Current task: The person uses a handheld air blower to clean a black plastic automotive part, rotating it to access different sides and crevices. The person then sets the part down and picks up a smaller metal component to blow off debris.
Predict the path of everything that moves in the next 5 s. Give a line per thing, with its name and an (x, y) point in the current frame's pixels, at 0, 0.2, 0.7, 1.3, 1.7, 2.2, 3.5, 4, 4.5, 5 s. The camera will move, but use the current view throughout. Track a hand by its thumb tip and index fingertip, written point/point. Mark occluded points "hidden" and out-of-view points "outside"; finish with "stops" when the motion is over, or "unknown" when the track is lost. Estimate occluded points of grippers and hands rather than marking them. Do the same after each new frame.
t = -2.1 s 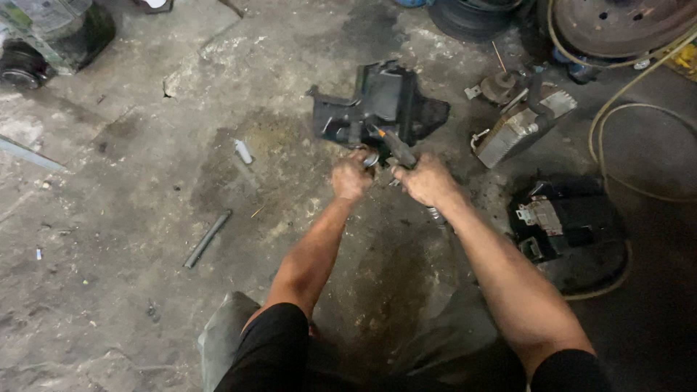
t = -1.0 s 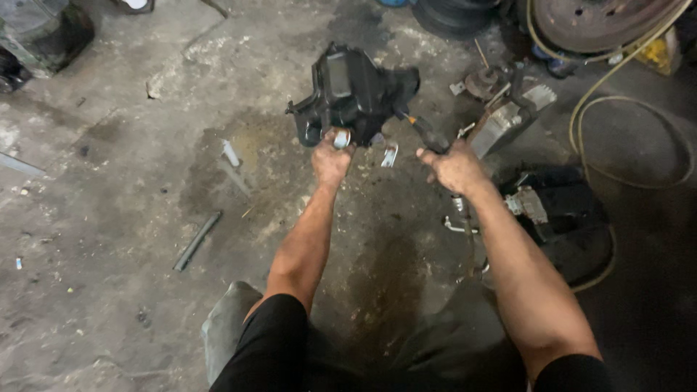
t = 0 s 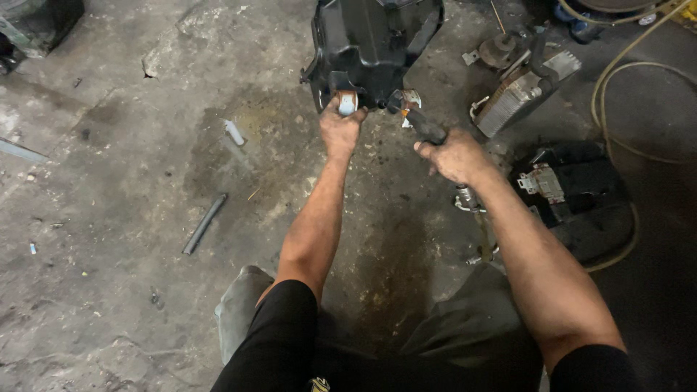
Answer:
black plastic housing with white lining and metal brackets: (370, 49) (371, 48) (374, 44) (373, 48) (377, 49) (352, 50) (371, 79) (371, 75) (367, 73) (368, 83)
air blow gun with orange tip and hose: (427, 126) (429, 127) (430, 128) (423, 131) (466, 101) (464, 114) (423, 134) (421, 143) (443, 134) (442, 125)
left hand: (364, 109)/(352, 98) (364, 108)/(351, 95) (365, 110)/(352, 96) (366, 110)/(356, 96) (356, 111)/(340, 96) (343, 109)/(333, 99) (320, 92)/(340, 97) (314, 101)/(332, 101) (310, 107)/(326, 109) (314, 109)/(329, 113)
right hand: (415, 149)/(430, 151) (419, 151)/(433, 153) (419, 151)/(435, 156) (412, 157)/(424, 150) (448, 122)/(463, 125) (447, 139)/(461, 147) (414, 153)/(439, 167) (414, 163)/(435, 179) (432, 150)/(450, 164) (425, 142)/(438, 146)

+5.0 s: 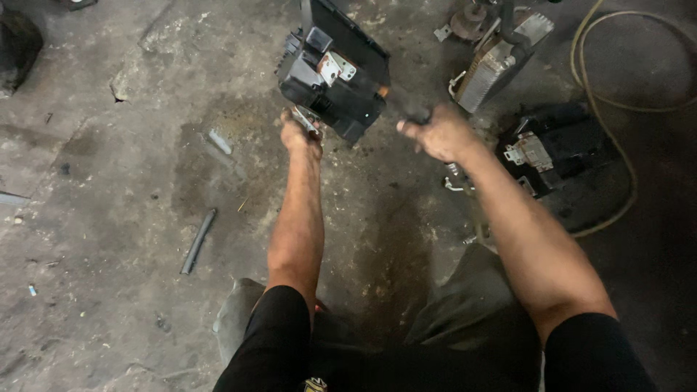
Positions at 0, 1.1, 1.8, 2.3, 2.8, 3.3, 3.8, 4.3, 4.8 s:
black plastic housing with white lining and metal brackets: (335, 74) (338, 83) (336, 78) (343, 84) (338, 82) (348, 84) (362, 121) (356, 136) (337, 127)
air blow gun with orange tip and hose: (412, 108) (422, 96) (416, 112) (406, 114) (411, 110) (390, 125) (397, 124) (392, 127) (410, 134)
left hand: (285, 110)/(301, 111) (288, 113)/(300, 116) (286, 115)/(299, 117) (290, 113)/(306, 117) (291, 112)/(304, 117) (330, 99)/(328, 110) (358, 153)/(360, 148) (342, 157)/(327, 154) (322, 100)/(294, 106)
right hand: (396, 129)/(412, 130) (411, 116)/(434, 128) (408, 132)/(421, 142) (397, 135)/(412, 135) (399, 132)/(410, 136) (386, 149)/(399, 139) (395, 147)/(414, 152) (383, 146)/(408, 157) (394, 145)/(422, 166)

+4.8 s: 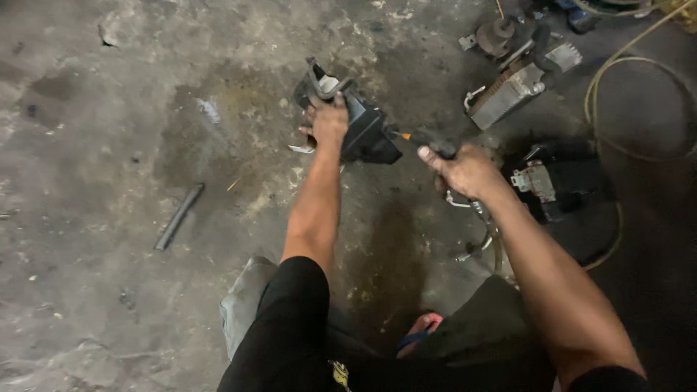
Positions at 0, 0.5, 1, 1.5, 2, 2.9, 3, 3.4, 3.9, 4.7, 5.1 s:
black plastic housing with white lining and metal brackets: (351, 122) (356, 135) (353, 142) (295, 89) (201, 51) (225, 52) (228, 52) (230, 49) (256, 65) (283, 70) (280, 66)
air blow gun with orange tip and hose: (436, 145) (421, 145) (400, 136) (342, 65) (291, 101) (304, 106) (307, 108) (338, 100) (332, 87) (331, 82) (342, 88)
left hand: (340, 92)/(308, 93) (347, 90)/(336, 95) (323, 126)/(316, 119) (253, 71)/(232, 57) (156, 60)/(113, 53) (181, 56)/(133, 28) (183, 56)/(135, 28) (189, 58)/(139, 27) (205, 57)/(181, 50) (230, 55)/(203, 43) (227, 52)/(200, 42)
right hand: (419, 154)/(441, 179) (406, 158)/(423, 165) (387, 150)/(406, 160) (323, 90)/(342, 93) (271, 125)/(290, 119) (292, 133)/(306, 123) (296, 129)/(311, 125) (323, 124)/(356, 133) (314, 107)/(333, 103) (319, 106)/(336, 110) (329, 114)/(348, 121)

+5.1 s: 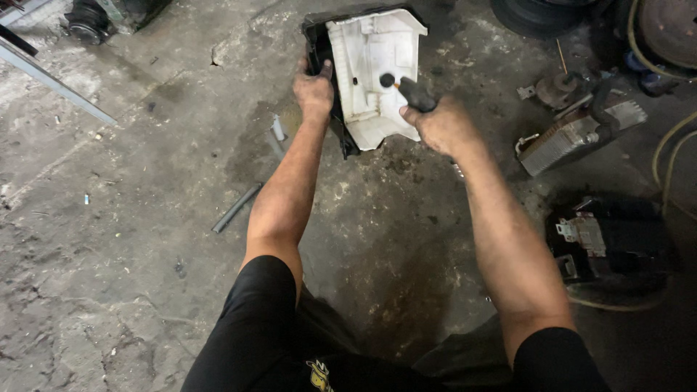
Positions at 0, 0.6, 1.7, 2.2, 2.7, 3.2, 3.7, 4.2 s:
black plastic housing with white lining and metal brackets: (365, 81) (369, 78) (371, 168) (399, 183) (369, 173) (331, 133) (332, 133) (418, 155)
air blow gun with orange tip and hose: (417, 95) (408, 110) (466, 129) (462, 129) (444, 135) (424, 138) (416, 140) (463, 139)
left hand: (328, 62)/(309, 53) (331, 59)/(313, 45) (362, 135)/(357, 122) (396, 149)/(397, 142) (358, 127)/(352, 124) (356, 150)/(352, 147) (355, 157)/(360, 147) (404, 186)/(415, 185)
right hand: (402, 113)/(415, 125) (400, 131)/(399, 128) (456, 149)/(478, 164) (450, 149)/(475, 164) (434, 154)/(461, 170) (412, 156)/(437, 166) (405, 159)/(419, 160) (451, 146)/(472, 163)

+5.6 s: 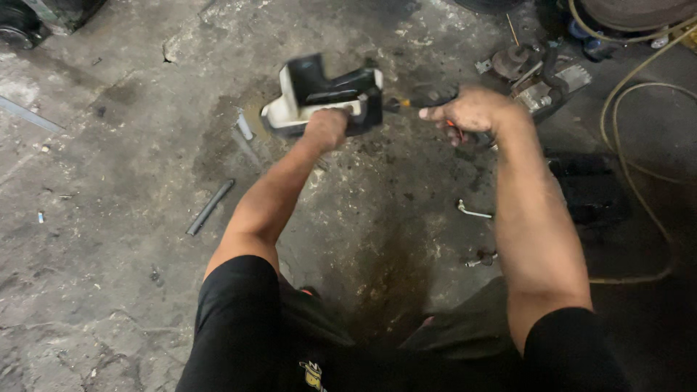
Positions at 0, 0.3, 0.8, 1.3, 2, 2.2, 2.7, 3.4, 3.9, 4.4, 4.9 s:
black plastic housing with white lining and metal brackets: (325, 98) (343, 124) (353, 110) (348, 84) (339, 69) (333, 61) (330, 61) (335, 74) (330, 71) (297, 64) (290, 55)
air blow gun with orange tip and hose: (433, 98) (415, 90) (412, 80) (430, 69) (386, 94) (376, 110) (385, 98) (392, 72) (382, 88) (369, 115) (366, 130)
left hand: (341, 129)/(346, 115) (341, 117)/(335, 100) (355, 91)/(345, 77) (330, 67)/(324, 57) (317, 53)/(312, 45) (309, 47)/(302, 40) (310, 48)/(300, 43) (347, 68)/(333, 55) (318, 49)/(306, 49) (272, 34)/(263, 42) (254, 32)/(246, 41)
right hand: (424, 117)/(444, 131) (403, 112)/(423, 118) (400, 101)/(425, 114) (420, 90)/(453, 110) (378, 115)/(406, 127) (370, 132)/(399, 136) (376, 120)/(396, 120) (378, 94)/(400, 80) (370, 110)/(392, 105) (365, 135)/(380, 128) (364, 150)/(393, 154)

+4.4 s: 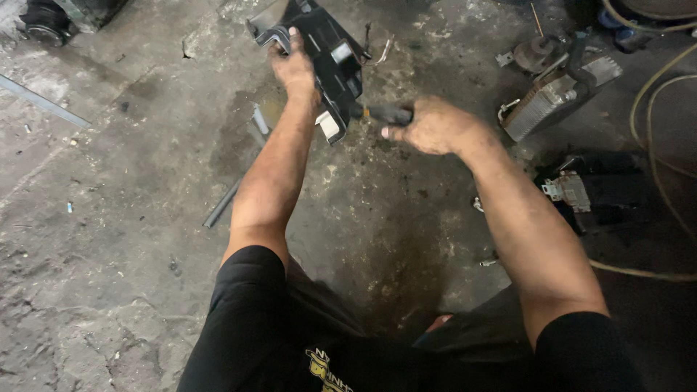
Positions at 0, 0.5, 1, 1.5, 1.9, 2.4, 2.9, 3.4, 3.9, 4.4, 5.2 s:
black plastic housing with white lining and metal brackets: (318, 61) (312, 52) (316, 53) (322, 55) (308, 52) (311, 54) (320, 64) (330, 82) (326, 83) (335, 86) (353, 73)
air blow gun with orange tip and hose: (390, 114) (386, 130) (438, 87) (442, 91) (463, 81) (440, 93) (470, 81) (476, 66) (456, 98) (482, 79) (449, 105)
left hand: (294, 31)/(285, 39) (277, 29)/(269, 38) (255, 36)/(259, 43) (254, 40)/(269, 48) (238, 53)/(265, 49) (238, 53)/(261, 46) (236, 53)/(263, 45) (253, 57)/(279, 52) (250, 56)/(274, 52) (262, 53)/(285, 51) (288, 51)/(294, 51)
right hand: (386, 135)/(401, 128) (384, 151)/(414, 155) (427, 108)/(461, 120) (430, 115)/(442, 112) (447, 106)/(480, 112) (429, 120)/(444, 124) (452, 114)/(489, 129) (457, 90)/(477, 101) (444, 127)/(470, 136) (463, 105)/(472, 107) (439, 132)/(455, 134)

